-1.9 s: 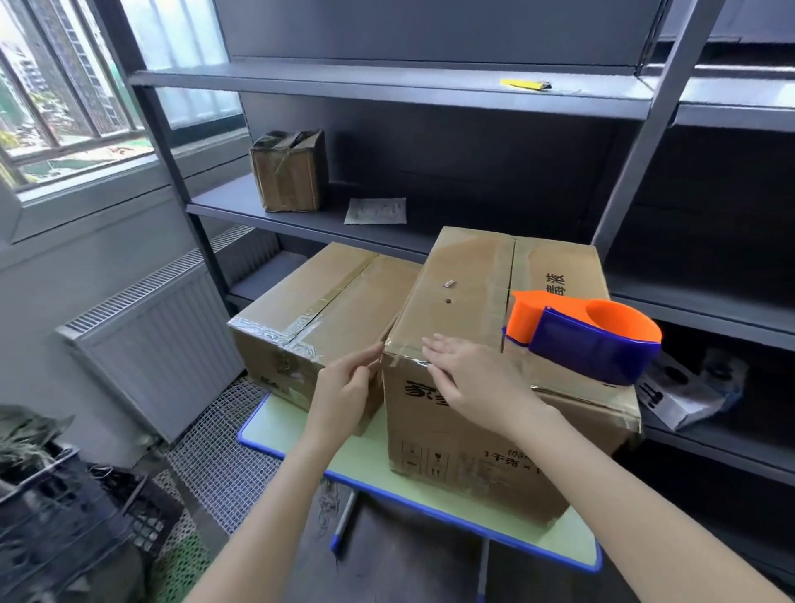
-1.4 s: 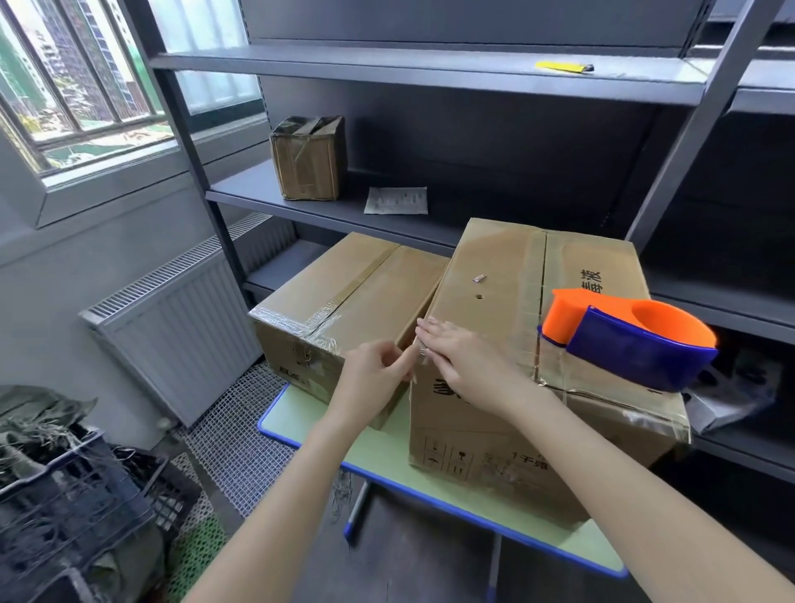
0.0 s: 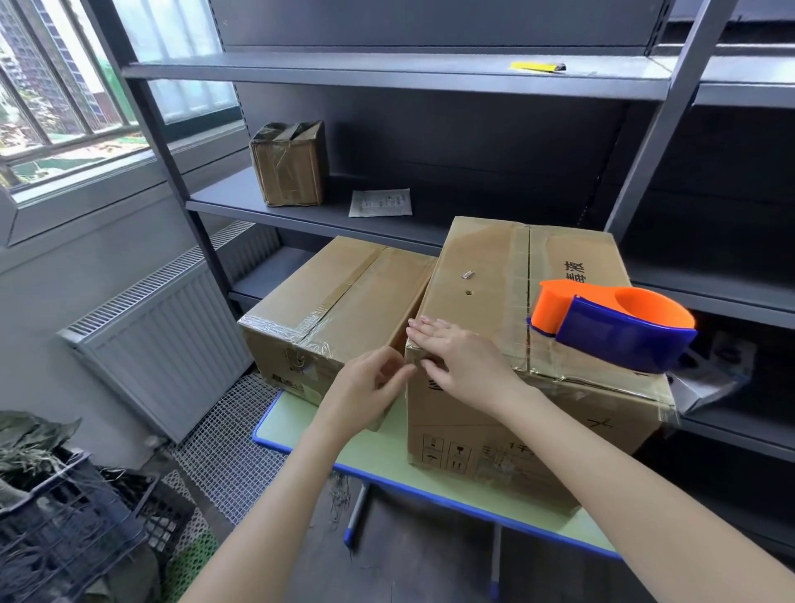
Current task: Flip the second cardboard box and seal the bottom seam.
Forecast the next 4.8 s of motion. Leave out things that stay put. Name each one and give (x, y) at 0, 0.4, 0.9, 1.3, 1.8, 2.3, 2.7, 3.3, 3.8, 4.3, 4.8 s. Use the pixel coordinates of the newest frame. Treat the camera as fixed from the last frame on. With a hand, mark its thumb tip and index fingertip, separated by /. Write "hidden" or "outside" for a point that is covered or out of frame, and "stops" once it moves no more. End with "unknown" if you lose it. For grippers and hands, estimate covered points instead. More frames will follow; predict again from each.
left hand: (413, 370)/(404, 368) (399, 357)/(402, 363) (423, 354)/(435, 328) (423, 351)/(400, 363) (415, 359)/(408, 366) (416, 349)/(402, 347) (470, 364)/(450, 329) (541, 377)/(529, 342) (600, 394)/(588, 356) (658, 399)/(651, 372) (670, 403)/(679, 381)
right hand: (419, 355)/(400, 320) (421, 351)/(400, 319) (467, 359)/(451, 319) (467, 359)/(451, 320) (442, 355)/(414, 331) (450, 355)/(413, 328) (477, 357)/(465, 309) (548, 377)/(531, 327) (637, 400)/(618, 367) (705, 385)/(686, 370) (679, 403)/(671, 407)

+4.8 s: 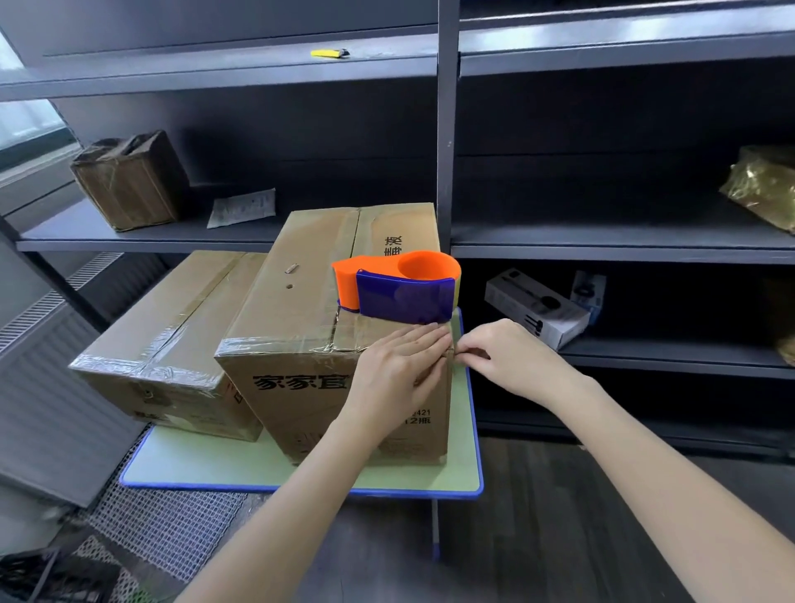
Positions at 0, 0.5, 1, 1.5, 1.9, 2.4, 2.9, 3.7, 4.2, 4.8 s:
left hand: (442, 354)/(451, 333) (444, 369)/(451, 335) (443, 360)/(453, 337) (439, 356)/(451, 339) (423, 351)/(433, 327) (339, 353)/(336, 316) (332, 354)/(333, 329) (329, 351)/(335, 328) (324, 358)/(332, 330) (301, 346)/(314, 331)
right hand: (454, 352)/(454, 356) (443, 353)/(462, 364) (445, 346)/(455, 365) (440, 364)/(453, 373) (432, 358)/(461, 355) (388, 367)/(367, 331) (381, 355)/(362, 339) (383, 348)/(359, 334) (380, 354)/(360, 336) (399, 310)/(402, 264)

